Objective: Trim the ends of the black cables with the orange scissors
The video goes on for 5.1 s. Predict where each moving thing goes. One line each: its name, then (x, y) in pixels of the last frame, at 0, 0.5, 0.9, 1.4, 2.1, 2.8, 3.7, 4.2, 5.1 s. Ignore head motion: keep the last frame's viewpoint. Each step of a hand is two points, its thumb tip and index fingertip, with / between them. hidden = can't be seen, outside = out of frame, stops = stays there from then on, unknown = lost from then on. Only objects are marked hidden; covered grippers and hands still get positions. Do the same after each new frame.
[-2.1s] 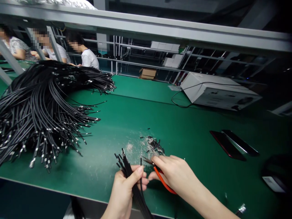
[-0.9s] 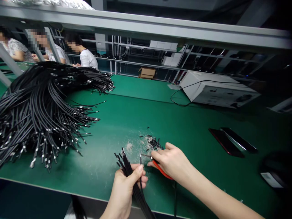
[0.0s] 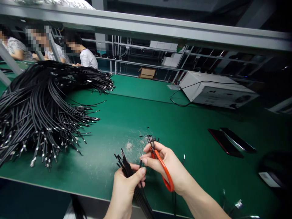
orange-handled scissors: (160, 162) (159, 160) (156, 169) (157, 166) (158, 166) (160, 166) (157, 166) (154, 165) (199, 174)
single black cable: (142, 184) (141, 183) (141, 183) (142, 185) (142, 186) (143, 186) (141, 185) (142, 186) (181, 185)
left hand: (146, 166)/(140, 168) (146, 165)/(141, 165) (145, 165)/(143, 168) (147, 167)/(142, 170) (146, 169)/(143, 168) (145, 168)/(143, 169) (143, 166)/(142, 166) (144, 167)/(142, 168) (141, 167)/(139, 160)
right hand: (143, 158)/(145, 151) (144, 153)/(145, 148) (148, 165)/(150, 158) (152, 160)/(152, 156) (141, 160)/(143, 163) (143, 161)/(144, 162) (146, 161)/(148, 158) (148, 161)/(149, 155) (187, 158)/(192, 166)

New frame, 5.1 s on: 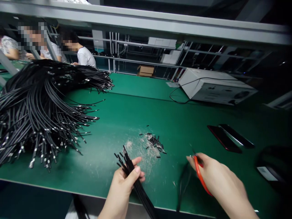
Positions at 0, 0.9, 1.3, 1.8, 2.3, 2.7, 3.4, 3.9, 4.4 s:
orange-handled scissors: (199, 170) (160, 171) (163, 164) (150, 175) (157, 170) (156, 166) (157, 166) (159, 165) (160, 165)
single black cable: (182, 181) (192, 174) stops
left hand: (142, 165)/(140, 158) (148, 168)/(145, 167) (145, 165)/(143, 166) (145, 165)/(144, 168) (144, 165)/(144, 168) (145, 165)/(143, 165) stops
right hand: (187, 155)/(192, 163) (145, 159)/(148, 166) (147, 154)/(147, 157) (145, 166)/(141, 166) (146, 169)/(154, 163) (151, 160)/(154, 161) (149, 160)/(156, 161) (143, 158)/(144, 163) (143, 160)/(143, 161)

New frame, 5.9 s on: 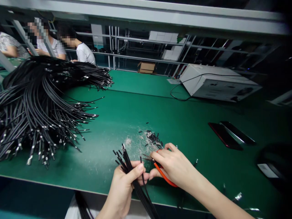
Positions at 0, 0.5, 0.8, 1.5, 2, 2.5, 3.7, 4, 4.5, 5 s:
orange-handled scissors: (159, 169) (159, 168) (161, 164) (159, 168) (157, 165) (157, 163) (163, 161) (161, 158) (153, 160) (157, 164)
single black cable: (144, 182) (144, 183) (145, 183) (143, 183) (144, 183) (144, 183) (161, 178) (163, 187) stops
single black cable: hidden hidden hidden hidden hidden hidden hidden hidden (145, 178) (138, 176)
left hand: (144, 163)/(141, 162) (146, 162)/(143, 164) (146, 163)/(145, 164) (143, 164)/(143, 164) (142, 163)/(141, 163) (143, 164)/(142, 163) (137, 156)/(136, 152) (143, 157)/(139, 154) (146, 159)/(143, 157) (139, 157)/(136, 155)
right hand: (148, 174)/(155, 161) (148, 169)/(155, 161) (146, 156)/(144, 154) (150, 161)/(148, 160) (150, 162)/(153, 157) (158, 155)/(153, 156) (160, 149)/(162, 154) (153, 145)/(152, 143) (143, 148)/(146, 155) (145, 160)/(151, 154)

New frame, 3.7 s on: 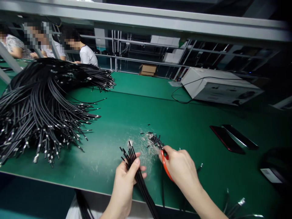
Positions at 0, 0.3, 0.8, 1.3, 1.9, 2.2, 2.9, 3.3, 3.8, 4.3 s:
orange-handled scissors: (165, 163) (163, 159) (156, 161) (159, 165) (156, 163) (156, 163) (159, 160) (159, 159) (162, 163) (159, 165)
single black cable: (163, 180) (166, 188) stops
single black cable: hidden hidden (148, 178) (141, 177) (142, 179) (142, 178) (145, 177) (145, 179) stops
left hand: (140, 157)/(138, 154) (145, 158)/(141, 155) (149, 160)/(146, 159) (142, 158)/(138, 156) (145, 160)/(141, 157) (145, 160)/(141, 157) (147, 159)/(145, 159) (148, 159)/(149, 160) (146, 159)/(144, 159) (147, 160)/(145, 160)
right hand: (162, 151)/(164, 156) (155, 147)/(154, 144) (146, 149)/(149, 157) (147, 162)/(154, 156) (153, 154)/(154, 155) (153, 153)/(155, 156) (144, 151)/(143, 153) (144, 151)/(145, 156) (150, 156)/(155, 152) (149, 162)/(156, 158)

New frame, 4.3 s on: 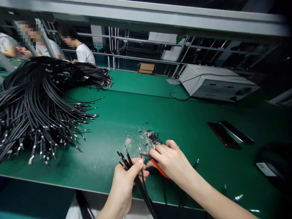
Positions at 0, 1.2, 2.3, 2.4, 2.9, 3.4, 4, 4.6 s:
orange-handled scissors: (156, 163) (158, 157) (160, 159) (160, 159) (161, 159) (162, 159) (163, 156) (160, 165)
right hand: (147, 160)/(154, 156) (142, 151)/(143, 155) (143, 153)/(144, 157) (143, 153)/(145, 157) (143, 152)/(146, 155) (144, 152)/(148, 158) (148, 152)/(150, 154) (151, 159)/(158, 158)

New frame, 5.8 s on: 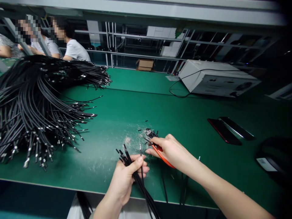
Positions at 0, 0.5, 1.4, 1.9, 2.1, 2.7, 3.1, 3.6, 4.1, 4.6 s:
orange-handled scissors: (159, 153) (155, 156) (162, 161) (163, 160) (166, 159) (166, 166) (162, 163) (159, 159) (161, 154) (200, 164)
small bunch of black cables: (137, 178) (138, 179) (139, 181) (139, 181) (141, 183) (139, 182) (141, 182) (142, 182) stops
single black cable: (142, 176) (144, 177) (146, 180) (145, 180) (150, 182) (148, 183) (150, 182) (150, 181) (151, 180) (188, 181)
left hand: (144, 156)/(144, 156) (145, 158)/(147, 158) (148, 160)/(147, 160) (147, 161)/(148, 162) (149, 164)/(153, 166) (150, 163)/(144, 166) (151, 156)/(146, 162) (153, 156)/(147, 162) (153, 156)/(146, 162) (145, 163)/(146, 162)
right hand: (147, 149)/(154, 151) (141, 147)/(143, 152) (147, 152)/(145, 153) (148, 153)/(148, 158) (149, 154)/(150, 158) (162, 154)/(159, 153) (162, 150)/(157, 149) (163, 150)/(161, 153) (155, 145)/(160, 149) (195, 152)/(200, 156)

